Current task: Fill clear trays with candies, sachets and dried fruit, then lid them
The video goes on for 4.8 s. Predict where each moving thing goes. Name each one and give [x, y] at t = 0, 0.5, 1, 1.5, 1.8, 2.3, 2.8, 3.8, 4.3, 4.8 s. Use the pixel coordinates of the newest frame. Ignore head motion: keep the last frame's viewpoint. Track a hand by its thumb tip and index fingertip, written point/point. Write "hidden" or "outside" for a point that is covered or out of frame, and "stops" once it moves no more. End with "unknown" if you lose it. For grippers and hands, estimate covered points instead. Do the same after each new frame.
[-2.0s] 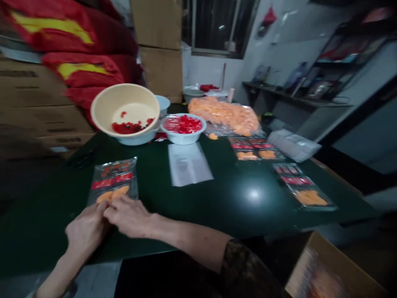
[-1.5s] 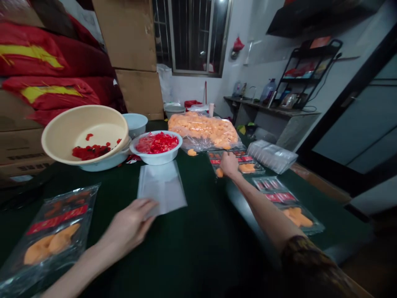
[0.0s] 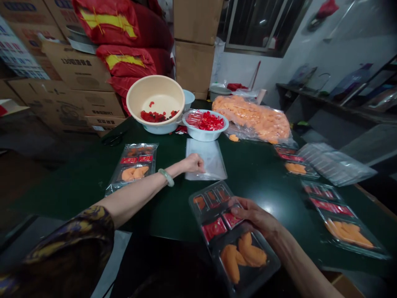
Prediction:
clear tray of candies and sachets: hidden [218, 220] [221, 207] [223, 201] [222, 200] [226, 199] [216, 199] [196, 202] [186, 177] [142, 156]
clear plastic sleeve: [206, 159] [206, 161] [205, 162] [205, 161] [205, 161] [205, 161] [204, 164] [196, 175] [187, 173] [146, 153]
left hand: [204, 172]/[199, 173] [202, 170]/[204, 169] [201, 163]/[204, 165] [199, 166]/[202, 165] [202, 164]/[200, 162] [197, 165]/[197, 166] [188, 168]/[187, 173] [180, 200]/[183, 203] [176, 209]/[180, 213] [109, 187]/[118, 185]

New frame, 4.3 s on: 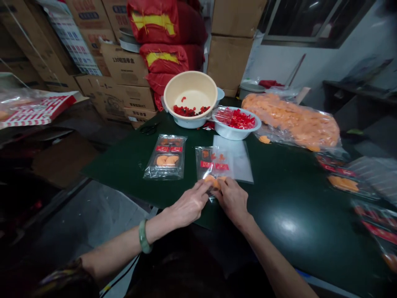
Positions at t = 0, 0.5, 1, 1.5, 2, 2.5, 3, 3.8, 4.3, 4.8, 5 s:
clear tray of candies and sachets: [213, 171] [177, 146] [169, 152] [164, 152] stops
clear tray of candies and sachets: [382, 236] [382, 236] [382, 236] [382, 236] [352, 234] [310, 231] [278, 240] [249, 224] [250, 218] [252, 209] [251, 203]
clear plastic sleeve: [213, 167] [178, 143] [169, 151] [165, 150] [165, 153] stops
left hand: [204, 198]/[207, 203] [153, 167]/[159, 167] [147, 177]/[155, 171] [184, 172]/[196, 165] [324, 236]/[352, 235] [259, 200]/[268, 195] [236, 169]/[227, 171] [241, 169]/[232, 170] [242, 169]/[240, 174] [243, 168]/[239, 173] [234, 167]/[237, 168]
right hand: [217, 188]/[220, 183] [172, 160]/[176, 165] [171, 169]/[165, 168] [318, 186]/[310, 179] [349, 226]/[364, 234] [317, 220]/[324, 215] [284, 217]/[280, 210] [251, 201]/[249, 193] [251, 194]/[246, 185] [255, 188]/[260, 172] [256, 185]/[253, 170]

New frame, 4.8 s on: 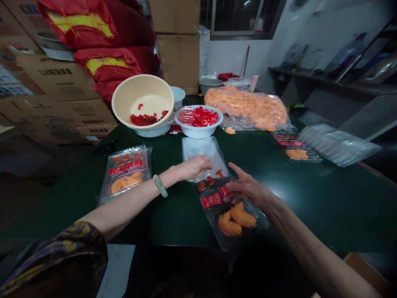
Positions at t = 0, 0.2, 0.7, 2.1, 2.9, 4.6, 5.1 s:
clear tray of candies and sachets: [228, 207] [227, 201] [229, 199] [207, 217] [187, 175] [124, 169] [124, 169]
clear tray of candies and sachets: [294, 147] [294, 147] [294, 147] [294, 147] [294, 147] [292, 144] [266, 170]
clear plastic sleeve: [204, 158] [204, 159] [206, 158] [205, 185] [189, 170] [124, 170] [124, 170]
left hand: [211, 168]/[210, 174] [203, 169]/[206, 169] [192, 170]/[193, 166] [183, 201]/[184, 208] [182, 212]/[182, 222] unknown
right hand: [225, 186]/[229, 166] [225, 183]/[223, 166] [230, 181]/[226, 166] [216, 203]/[225, 190] [192, 194]/[198, 193] [311, 138]/[310, 139] [272, 169]/[279, 167]

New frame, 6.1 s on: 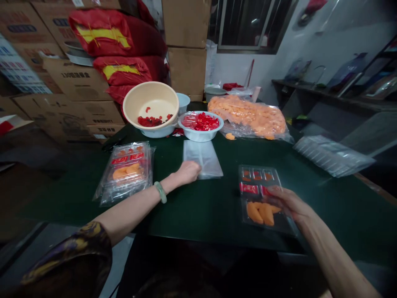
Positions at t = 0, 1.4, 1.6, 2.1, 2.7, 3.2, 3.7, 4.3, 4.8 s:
clear tray of candies and sachets: [262, 199] [214, 217] [212, 210] [217, 198] [216, 194] [199, 241] [185, 253] [180, 255] [179, 222]
clear plastic sleeve: [202, 159] [201, 159] [201, 159] [201, 160] [202, 160] [190, 174] [184, 176] [184, 191] [184, 210]
left hand: [198, 173]/[196, 177] [204, 170]/[203, 174] [204, 172]/[205, 175] [205, 169]/[211, 170] [188, 169]/[186, 174] [171, 193]/[169, 201] [163, 201]/[158, 210] [168, 226]/[163, 238] [158, 249]/[154, 263]
right hand: [265, 191]/[268, 190] [212, 191]/[209, 186] [210, 190]/[211, 188] [217, 179]/[219, 170] [218, 178]/[217, 168] [213, 210]/[214, 197] [202, 220]/[209, 206] [206, 224]/[212, 218] [212, 295]/[218, 244]

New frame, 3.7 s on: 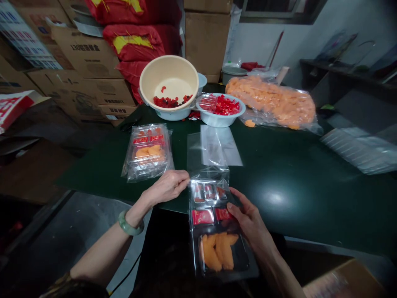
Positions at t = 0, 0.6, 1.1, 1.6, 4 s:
clear tray of candies and sachets: [217, 229] [215, 233] [208, 202] [203, 181] [284, 236]
clear plastic sleeve: [208, 159] [208, 174] [208, 192] [202, 178] [285, 229]
left hand: [187, 181]/[182, 190] [194, 204]/[189, 214] [186, 224]/[183, 234] [186, 219]/[189, 223] [278, 232]/[259, 203]
right hand: [227, 202]/[229, 190] [231, 206]/[233, 202] [234, 265]/[238, 225] [200, 202]/[205, 208] [331, 267]/[307, 231]

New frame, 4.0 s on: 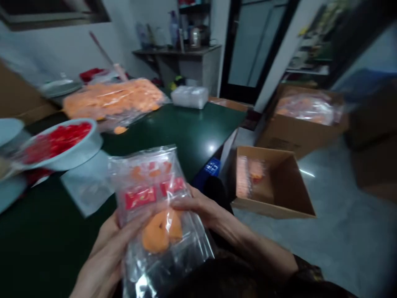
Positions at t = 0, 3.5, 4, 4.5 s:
stack of clear plastic sleeves: [91, 182] [89, 190] [83, 176] [75, 166]
pale blue bowl of red sachets: [61, 146] [59, 147] [65, 144] [51, 144]
left hand: [153, 216]/[146, 201] [54, 162]/[64, 163] [35, 151]/[45, 151] [37, 151]/[39, 150]
right hand: [174, 208]/[166, 192] [115, 193]/[105, 189] [102, 176]/[98, 178] [98, 156]/[91, 149]

